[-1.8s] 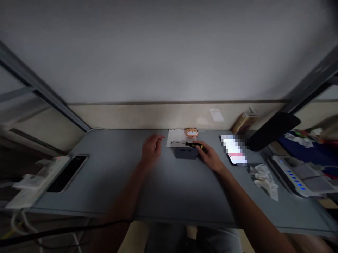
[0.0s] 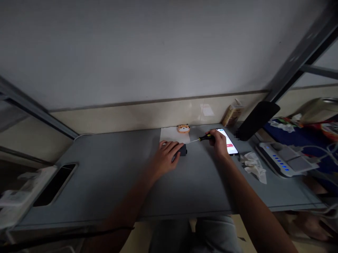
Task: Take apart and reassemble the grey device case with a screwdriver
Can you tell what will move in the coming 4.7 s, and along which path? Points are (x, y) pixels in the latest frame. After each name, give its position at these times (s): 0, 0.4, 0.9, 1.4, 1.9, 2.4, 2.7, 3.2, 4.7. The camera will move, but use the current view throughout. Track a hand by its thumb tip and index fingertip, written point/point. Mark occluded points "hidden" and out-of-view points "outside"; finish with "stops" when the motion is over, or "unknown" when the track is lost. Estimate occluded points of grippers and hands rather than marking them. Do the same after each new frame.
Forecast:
black and yellow screwdriver: (204, 138) (205, 137) (205, 134) (210, 142) (203, 153) (188, 157) (188, 155) (198, 144) (200, 136)
tiny black case screw: hidden hidden hidden hidden (172, 167) (172, 167) (171, 168) hidden (167, 140)
left hand: (178, 151)/(185, 145) (177, 151)/(185, 146) (168, 151)/(172, 144) (169, 146)/(171, 146) (168, 147)/(174, 147) (167, 147)/(173, 148) (167, 147)/(173, 148) (180, 157)/(179, 155) (163, 143)/(166, 142)
right hand: (210, 131)/(207, 135) (212, 128)/(209, 134) (211, 127)/(207, 131) (218, 129)/(212, 138) (205, 140)/(204, 150) (190, 146)/(189, 153) (190, 144)/(188, 151) (205, 133)/(200, 140) (207, 128)/(202, 133)

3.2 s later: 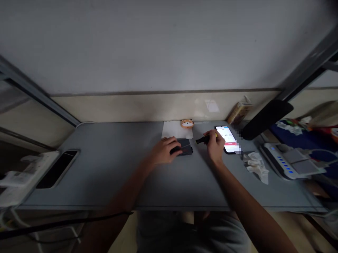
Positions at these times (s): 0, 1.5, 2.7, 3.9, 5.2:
black and yellow screwdriver: (202, 140) (204, 132) (187, 135) (206, 130) (199, 141)
grey case cover with red lettering: (182, 147) (180, 147) (180, 147) (183, 147) (172, 154)
left hand: (182, 151)/(181, 149) (165, 136)/(168, 135) (168, 134)/(170, 132) (182, 146)/(176, 145) (175, 141)/(180, 145)
right hand: (210, 129)/(204, 136) (213, 123)/(207, 129) (192, 135)/(188, 132) (216, 124)/(209, 128) (203, 130)/(200, 138)

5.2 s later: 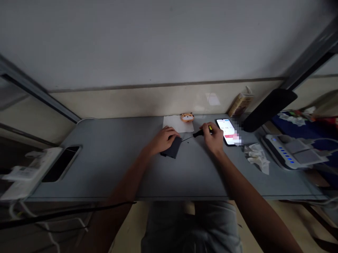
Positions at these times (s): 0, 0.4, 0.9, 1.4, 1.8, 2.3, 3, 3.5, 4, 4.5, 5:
black and yellow screwdriver: (199, 134) (204, 132) (206, 132) (207, 129) (204, 131) (207, 130) (206, 140) (192, 143) (204, 136) (197, 137) (198, 127)
grey case cover with red lettering: (172, 148) (172, 149) (175, 147) (170, 145) (170, 145) (170, 146) (179, 145) (184, 141) (198, 139) (196, 140) (202, 139)
tiny black case screw: (189, 143) (189, 143) (181, 137) (174, 132) (170, 129) stops
left hand: (175, 135)/(180, 139) (179, 138)/(182, 140) (185, 144)/(187, 143) (167, 127)/(168, 128) (166, 128)/(168, 129) (170, 142)/(172, 135) (173, 156)/(176, 140) (183, 154)/(182, 137) (174, 153)/(179, 133) (182, 149)/(185, 137) (180, 149)/(183, 138)
right hand: (203, 122)/(200, 130) (211, 120)/(206, 128) (214, 120)/(209, 128) (217, 118)/(211, 126) (214, 119)/(207, 127) (218, 117)/(211, 126) (209, 126)/(210, 138) (197, 136)/(194, 143) (210, 124)/(210, 136) (201, 129)/(199, 138) (189, 126)/(190, 127)

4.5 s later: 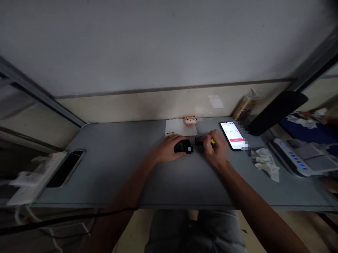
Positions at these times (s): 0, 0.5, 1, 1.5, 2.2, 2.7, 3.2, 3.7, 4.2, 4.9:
black and yellow screwdriver: (202, 142) (202, 132) (195, 127) (195, 126) (196, 129) (195, 129) (195, 129) (195, 129) (198, 128) (200, 129)
left hand: (186, 154)/(189, 141) (183, 153)/(186, 142) (184, 153)/(185, 146) (183, 153)/(186, 147) (183, 153)/(185, 147) (184, 153)/(186, 147) (183, 153)/(185, 148) (183, 153)/(185, 147) (182, 150)/(183, 145) (184, 145)/(183, 146)
right hand: (205, 134)/(203, 143) (193, 131)/(194, 132) (201, 115)/(197, 120) (202, 112)/(196, 119) (202, 116)/(200, 123) (202, 115)/(196, 125) (200, 118)/(195, 127) (199, 119)/(195, 128) (206, 115)/(200, 126) (213, 113)/(207, 123)

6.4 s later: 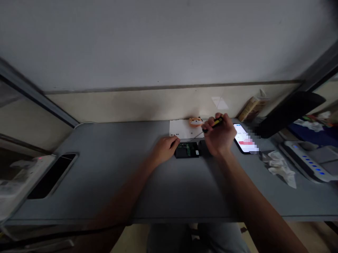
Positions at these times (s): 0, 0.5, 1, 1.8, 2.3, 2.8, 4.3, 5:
black and yellow screwdriver: (209, 127) (191, 128) (192, 128) (192, 129) stops
right hand: (221, 111)/(217, 120) (195, 111)/(194, 124) (198, 112)/(195, 124) (198, 113)/(195, 125) (199, 114)/(197, 125) (199, 114)/(196, 126) (195, 118)/(194, 127) (195, 117)/(193, 128)

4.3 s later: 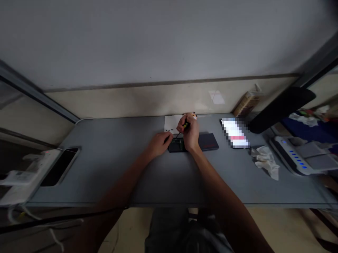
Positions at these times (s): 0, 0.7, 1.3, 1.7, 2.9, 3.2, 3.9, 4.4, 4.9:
black and yellow screwdriver: (184, 127) (183, 128) (183, 127) (182, 128) (202, 122) (215, 120) (232, 118) (202, 137) (202, 135)
green circuit board: (179, 145) (178, 144) (179, 144) (179, 144) (180, 144) (180, 144) (180, 140) (186, 160) (186, 158)
tiny black board screw: hidden hidden hidden hidden (173, 132) (185, 128) (185, 130) stops
left hand: (172, 136)/(171, 141) (172, 136)/(171, 141) (172, 136)/(172, 141) (172, 136)/(173, 140) (173, 133)/(173, 134) (182, 129)/(185, 130) (184, 147)/(185, 131) (190, 171)/(195, 155) (169, 139)/(170, 140)
right hand: (185, 115)/(184, 124) (184, 114)/(183, 125) (186, 115)/(185, 124) (184, 117)/(184, 125) (213, 109)/(209, 117) (229, 107)/(221, 117) (257, 105)/(243, 116) (195, 136)/(195, 137) (197, 138)/(196, 135)

